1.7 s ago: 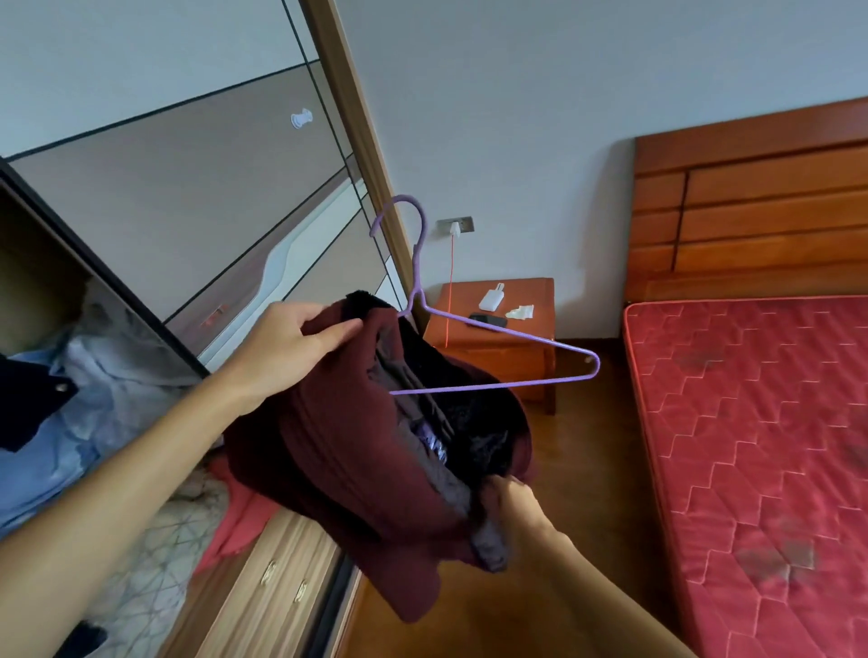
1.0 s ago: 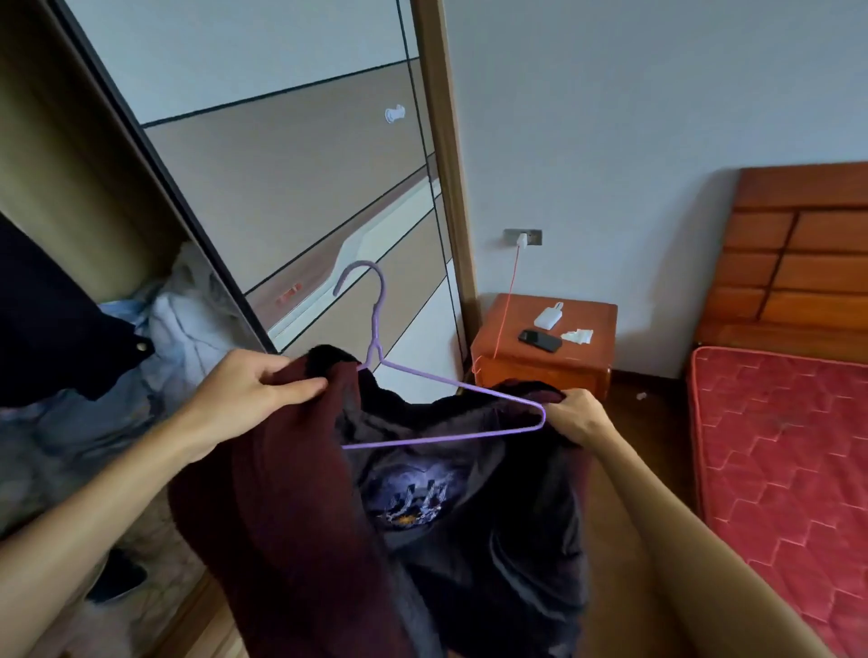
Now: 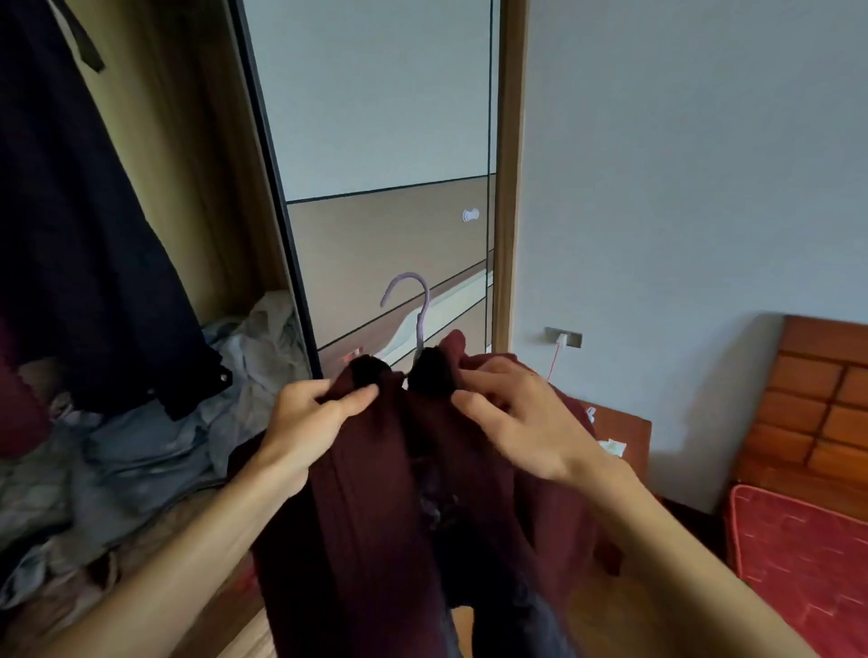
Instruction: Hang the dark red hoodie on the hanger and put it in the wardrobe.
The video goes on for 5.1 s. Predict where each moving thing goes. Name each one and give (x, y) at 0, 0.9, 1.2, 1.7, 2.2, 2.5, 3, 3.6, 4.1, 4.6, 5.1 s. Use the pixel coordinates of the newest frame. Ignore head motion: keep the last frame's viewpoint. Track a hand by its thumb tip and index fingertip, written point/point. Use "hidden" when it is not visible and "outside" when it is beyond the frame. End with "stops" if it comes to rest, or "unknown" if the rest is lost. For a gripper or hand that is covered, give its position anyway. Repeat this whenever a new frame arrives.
dark red hoodie: (414, 502) (358, 327) (338, 277) (253, 158) (201, 114) (165, 88) (130, 70) (127, 74) (133, 136) (96, 125) (96, 125)
purple hanger: (420, 326) (334, 107) (233, 46) outside outside outside outside outside outside outside hidden
left hand: (378, 388)/(373, 399) (277, 193)/(257, 193) (224, 134)/(224, 153) (163, 14)/(94, 2) outside outside outside outside (86, 62)/(71, 45) (244, 231)/(246, 225) (482, 368)/(482, 350)
right hand: (455, 397)/(453, 404) (393, 216)/(373, 223) (263, 142)/(283, 165) outside outside outside outside outside outside (305, 198)/(305, 184) (564, 368)/(566, 332)

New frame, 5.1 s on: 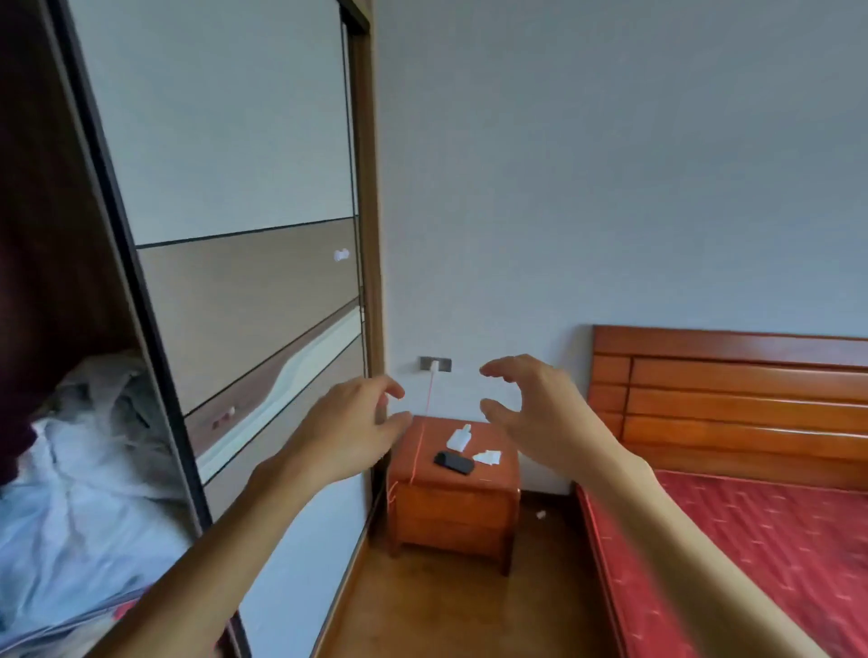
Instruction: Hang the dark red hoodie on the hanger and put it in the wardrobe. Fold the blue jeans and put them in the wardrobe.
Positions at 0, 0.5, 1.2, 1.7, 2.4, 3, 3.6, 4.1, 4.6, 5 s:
left hand: (409, 411)/(404, 393) outside/(865, 531) outside outside unknown
right hand: (486, 398)/(480, 365) outside outside unknown

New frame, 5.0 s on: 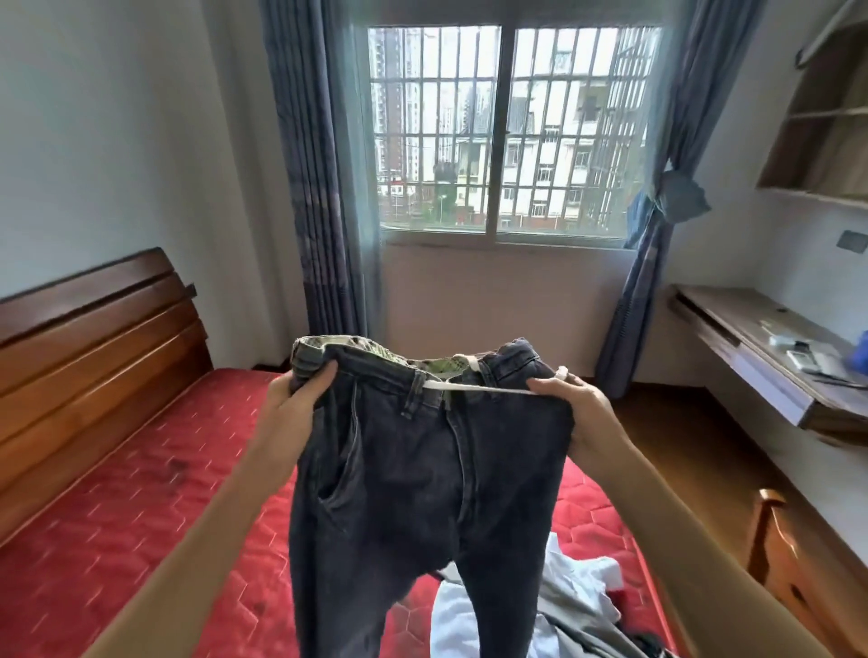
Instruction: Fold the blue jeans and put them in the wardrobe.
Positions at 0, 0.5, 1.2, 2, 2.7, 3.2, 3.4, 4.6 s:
blue jeans: (420, 488) (442, 459) (451, 423) (440, 473) (223, 338) (178, 360) (227, 493) (285, 652)
left hand: (336, 364)/(353, 365) (327, 311)/(340, 316) (415, 315)/(407, 330) (373, 356)/(318, 284) (215, 229)/(192, 224) (176, 357)/(150, 342) (223, 545)/(207, 540) outside
right hand: (524, 384)/(534, 381) (553, 365)/(553, 362) (462, 316)/(471, 326) (447, 298)/(433, 311) (292, 232)/(299, 223) (266, 341)/(263, 321) (313, 516)/(306, 505) outside

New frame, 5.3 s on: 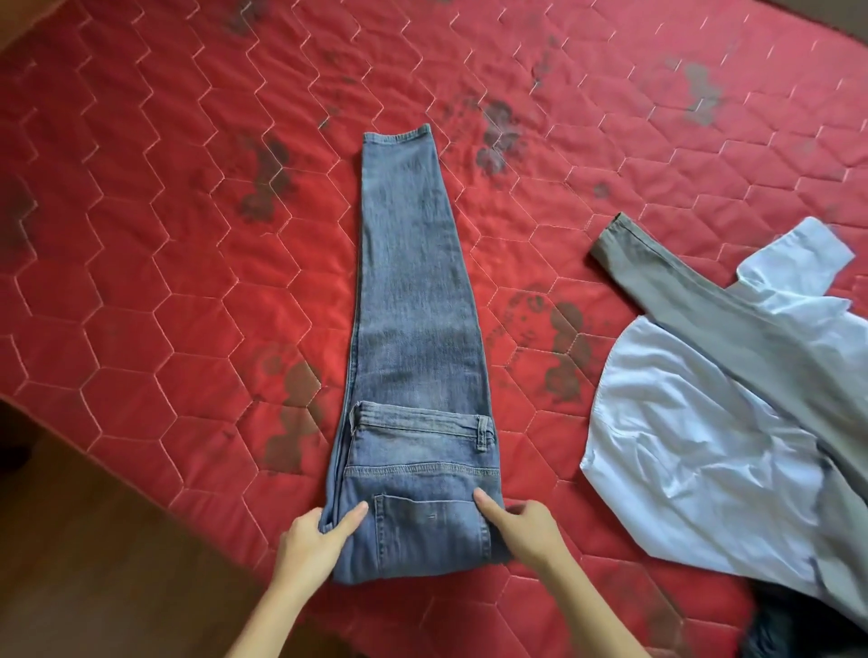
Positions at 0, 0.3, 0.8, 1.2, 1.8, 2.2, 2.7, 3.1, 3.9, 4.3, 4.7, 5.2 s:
blue jeans: (418, 387) (434, 489) (441, 473) (424, 405) (433, 498) (428, 490) (419, 388) (421, 385) (424, 423) (404, 406) hidden hidden
left hand: (364, 503)/(343, 533) (388, 630)/(373, 650) (352, 521)/(378, 525) (374, 429)/(352, 441) (392, 555)/(353, 549) (348, 489)/(362, 487) (411, 381)/(408, 347) (410, 382)/(401, 339) (391, 397)/(382, 421) (316, 396)/(325, 402) unknown
right hand: (472, 489)/(502, 532) (500, 613)/(548, 652) (520, 500)/(522, 492) (490, 445)/(495, 401) (502, 540)/(514, 567) (507, 451)/(506, 455) (426, 384)/(427, 351) (425, 376)/(433, 336) (450, 411)/(456, 427) (483, 449)/(455, 436) unknown

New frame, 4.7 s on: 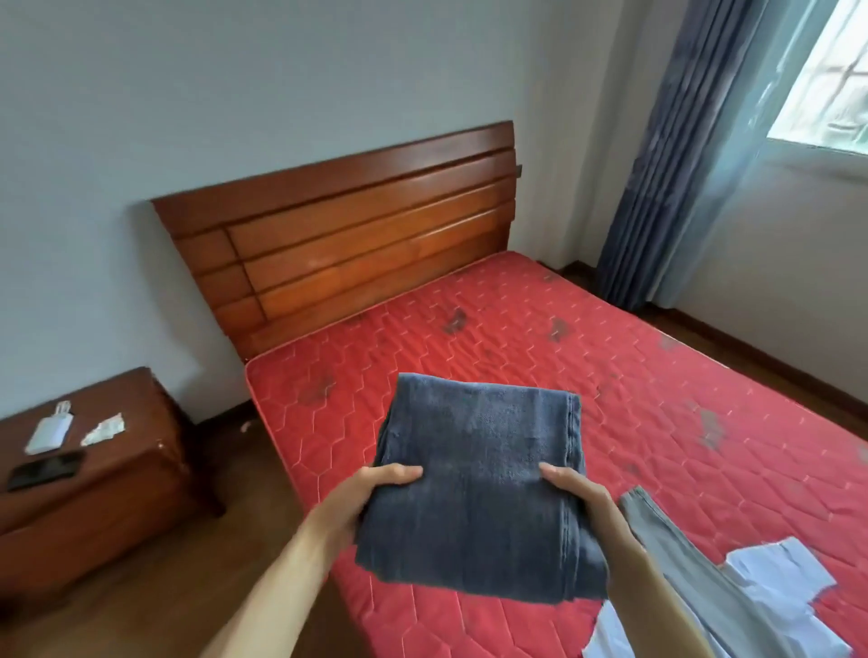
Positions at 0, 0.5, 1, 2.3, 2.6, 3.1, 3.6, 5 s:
blue jeans: (481, 486) (88, 511) outside outside outside outside outside outside
left hand: (431, 483)/(436, 483) outside/(52, 471) outside outside outside outside outside unknown
right hand: (530, 481)/(511, 490) (151, 488)/(159, 479) outside outside outside outside outside outside

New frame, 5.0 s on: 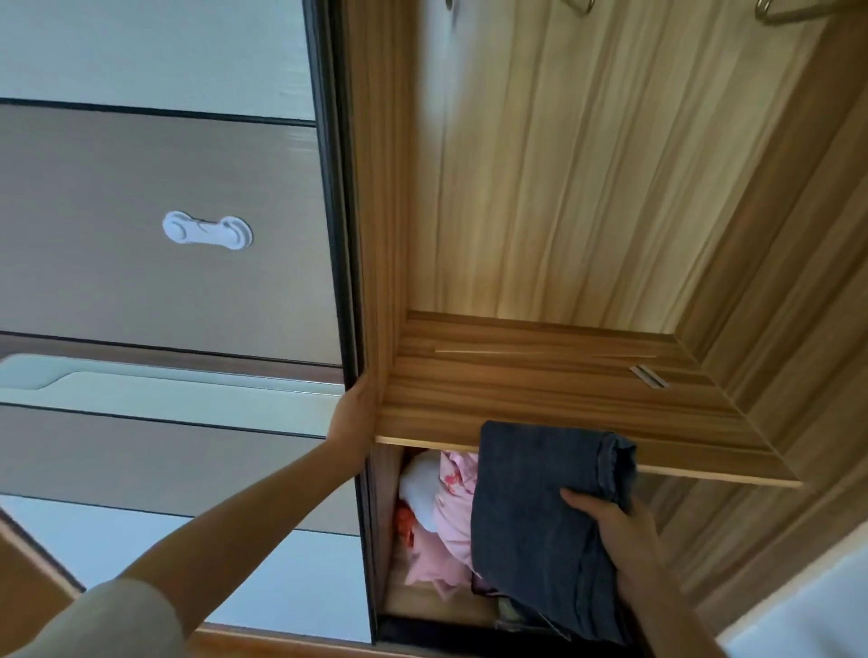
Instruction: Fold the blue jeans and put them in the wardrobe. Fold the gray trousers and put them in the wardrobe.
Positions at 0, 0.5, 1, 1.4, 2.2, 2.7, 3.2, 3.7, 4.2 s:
blue jeans: (549, 526) (516, 475) (478, 400) (451, 392) (443, 381) (443, 381) hidden hidden hidden
sliding wardrobe door with white latch: hidden (185, 295) (135, 319) (135, 319) (135, 319) (135, 319) (135, 319) (135, 319) hidden
right hand: (559, 490)/(577, 478) (523, 449)/(537, 436) (494, 376)/(489, 376) (459, 400)/(465, 392) (475, 397)/(465, 393) (361, 510)/(347, 507) outside unknown

